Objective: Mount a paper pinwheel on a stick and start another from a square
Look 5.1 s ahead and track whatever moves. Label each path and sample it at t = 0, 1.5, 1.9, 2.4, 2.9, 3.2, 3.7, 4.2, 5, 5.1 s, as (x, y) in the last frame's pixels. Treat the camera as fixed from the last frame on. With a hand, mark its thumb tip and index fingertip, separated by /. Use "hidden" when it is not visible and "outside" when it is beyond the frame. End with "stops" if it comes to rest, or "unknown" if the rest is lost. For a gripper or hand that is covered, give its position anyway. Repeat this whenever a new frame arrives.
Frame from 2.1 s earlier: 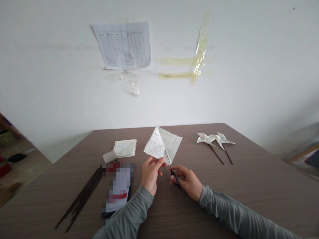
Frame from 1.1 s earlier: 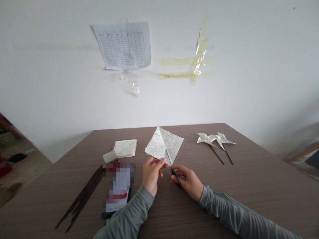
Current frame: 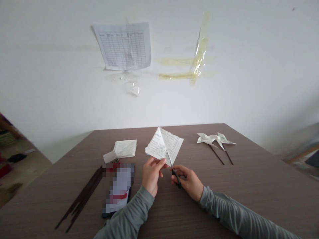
square of printed paper: (164, 144) (165, 149) (170, 154) (171, 151) (172, 157) (172, 156) (172, 153) (172, 154) (162, 147) (161, 146)
black-handled scissors: (172, 169) (190, 155) (188, 157) (189, 157) (187, 159) (187, 158) (187, 157) (188, 157) (187, 163) (186, 166)
left hand: (169, 158)/(162, 160) (162, 156)/(157, 159) (165, 161)/(162, 164) (172, 164)/(166, 162) (169, 165)/(166, 163) (169, 161)/(165, 162) (174, 165)/(170, 163) (174, 166)/(170, 164) (169, 160)/(163, 162) (168, 160)/(162, 162)
right hand: (167, 177)/(168, 174) (184, 157)/(186, 153) (184, 160)/(185, 155) (182, 159)/(185, 155) (181, 161)/(183, 156) (180, 161)/(183, 156) (180, 158)/(184, 155) (181, 158)/(185, 155) (181, 163)/(180, 159) (180, 165)/(178, 160)

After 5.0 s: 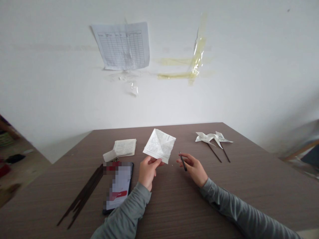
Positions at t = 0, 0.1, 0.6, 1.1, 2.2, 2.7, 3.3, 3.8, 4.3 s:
square of printed paper: (159, 145) (158, 145) (154, 143) stops
black-handled scissors: (182, 161) (182, 163) (175, 169) (174, 171) stops
left hand: (165, 158)/(160, 159) (164, 157)/(159, 160) (161, 154)/(155, 157) stops
right hand: (176, 160)/(176, 157) (176, 162)/(175, 158) (170, 173)/(171, 172) (169, 179)/(171, 176) stops

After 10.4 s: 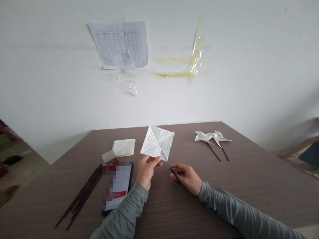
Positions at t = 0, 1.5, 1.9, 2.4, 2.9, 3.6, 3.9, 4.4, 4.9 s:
square of printed paper: (158, 142) (159, 143) (159, 143) (159, 143) (160, 143) (160, 143) (160, 143) (156, 142) (162, 149)
black-handled scissors: (171, 169) (171, 168) (171, 167) (171, 167) (171, 167) (171, 167) (171, 167) (175, 170) (187, 150)
right hand: (164, 176)/(168, 172) (164, 175)/(167, 171) (164, 174)/(167, 170) (163, 174)/(167, 170) (164, 173)/(167, 170) (164, 174)/(167, 170) (164, 173)/(167, 171) (169, 175)/(170, 171) (182, 152)/(183, 149)

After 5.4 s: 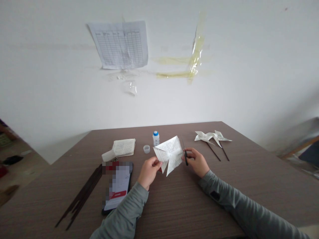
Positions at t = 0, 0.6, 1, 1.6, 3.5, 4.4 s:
square of printed paper: (169, 153) (169, 150) (169, 152) (168, 152) (157, 144) (153, 143)
black-handled scissors: (185, 153) (185, 153) (184, 154) (182, 156) (181, 162) (174, 170)
left hand: (165, 163)/(163, 165) (169, 162)/(165, 160) (165, 159)/(161, 162) (167, 160)/(162, 158) (161, 157)/(157, 158) (158, 155)/(153, 157)
right hand: (181, 157)/(183, 152) (178, 155)/(183, 152) (178, 157)/(182, 153) (175, 158)/(180, 153) (174, 162)/(174, 159) (169, 178)/(172, 176)

